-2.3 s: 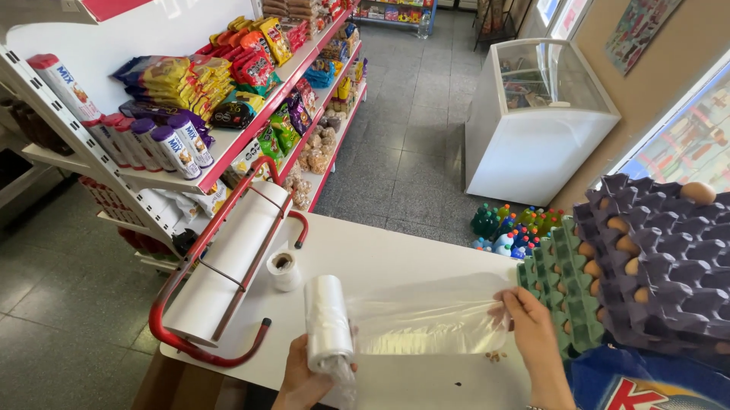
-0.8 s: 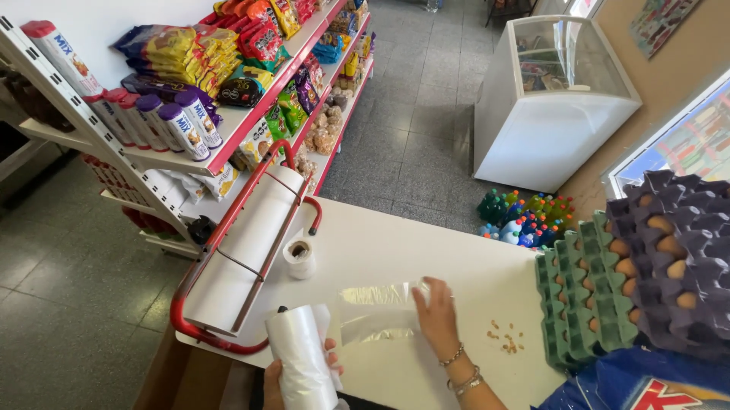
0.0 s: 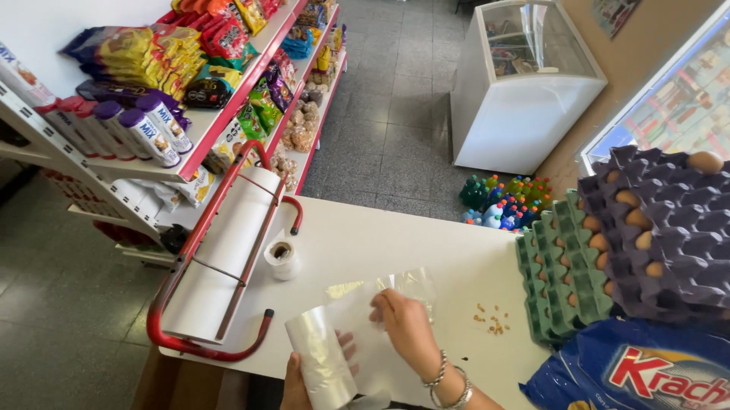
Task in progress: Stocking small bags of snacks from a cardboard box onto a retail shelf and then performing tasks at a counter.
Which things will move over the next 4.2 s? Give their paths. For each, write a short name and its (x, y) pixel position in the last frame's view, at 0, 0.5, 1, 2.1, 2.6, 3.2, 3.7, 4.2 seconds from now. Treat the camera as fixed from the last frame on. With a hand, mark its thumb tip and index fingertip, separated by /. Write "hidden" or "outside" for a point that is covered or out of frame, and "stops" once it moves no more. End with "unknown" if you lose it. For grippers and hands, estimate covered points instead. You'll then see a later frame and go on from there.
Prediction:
large roll of clear plastic bags: (321, 358) (305, 365) (316, 358) (274, 372) (313, 359) (306, 357) (315, 354) (272, 355)
clear plastic bag: (359, 325) (398, 313) (398, 317) (387, 307) (396, 303) hidden hidden hidden
clear plastic bag: hidden hidden hidden hidden (340, 337) (388, 316) (397, 313) (390, 306)
left hand: (293, 352)/(338, 332) (275, 354)/(320, 326) (297, 342)/(324, 337) (230, 363)/(284, 315) (276, 341)/(324, 335) (284, 344)/(319, 325) (301, 335)/(327, 327) (257, 342)/(285, 333)
right hand: (379, 298)/(372, 309) (461, 271)/(450, 284) (462, 268)/(454, 277) (371, 290)/(375, 287) (342, 315)/(342, 331) (449, 273)/(439, 285) (460, 265)/(452, 273) (447, 271)/(440, 283)

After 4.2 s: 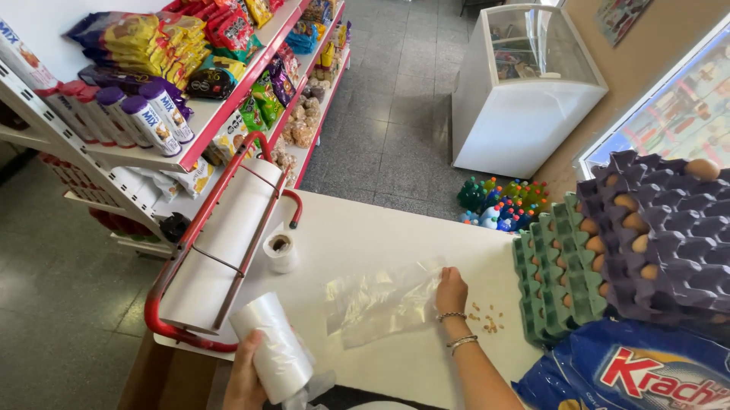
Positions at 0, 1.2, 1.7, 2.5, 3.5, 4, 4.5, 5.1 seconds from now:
large roll of clear plastic bags: (273, 346) (310, 341) (314, 340) (323, 327) (313, 214) stops
clear plastic bag: hidden (375, 310) (400, 309) (394, 309) (382, 310) (389, 310) (329, 299) (328, 308)
left hand: (259, 333)/(286, 324) (291, 333)/(325, 316) (301, 329)/(329, 322) (316, 327)/(334, 299) (327, 223)/(297, 207) (358, 309)/(349, 306) (304, 313)/(288, 310) (300, 298)/(301, 297)
right hand: (448, 269)/(441, 280) (423, 274)/(415, 285) (465, 265)/(457, 275) (449, 282)/(446, 295) (430, 317)/(447, 298) (404, 319)/(405, 321) (390, 343)/(391, 337) (378, 377)/(389, 351)

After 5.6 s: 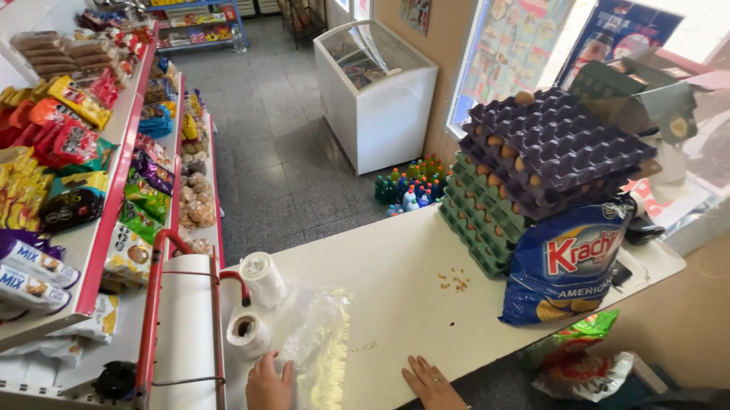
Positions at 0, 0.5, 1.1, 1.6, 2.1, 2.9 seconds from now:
left hand: (290, 362)/(276, 351) (322, 352)/(323, 347) (415, 359)/(403, 345) (377, 402)/(350, 387) (295, 351)/(342, 322) (451, 269)/(378, 209)
right hand: outside/(402, 368) (426, 400)/(410, 377) (516, 370)/(496, 371) (495, 386)/(481, 384) (467, 315)/(436, 309) (500, 240)/(525, 157)

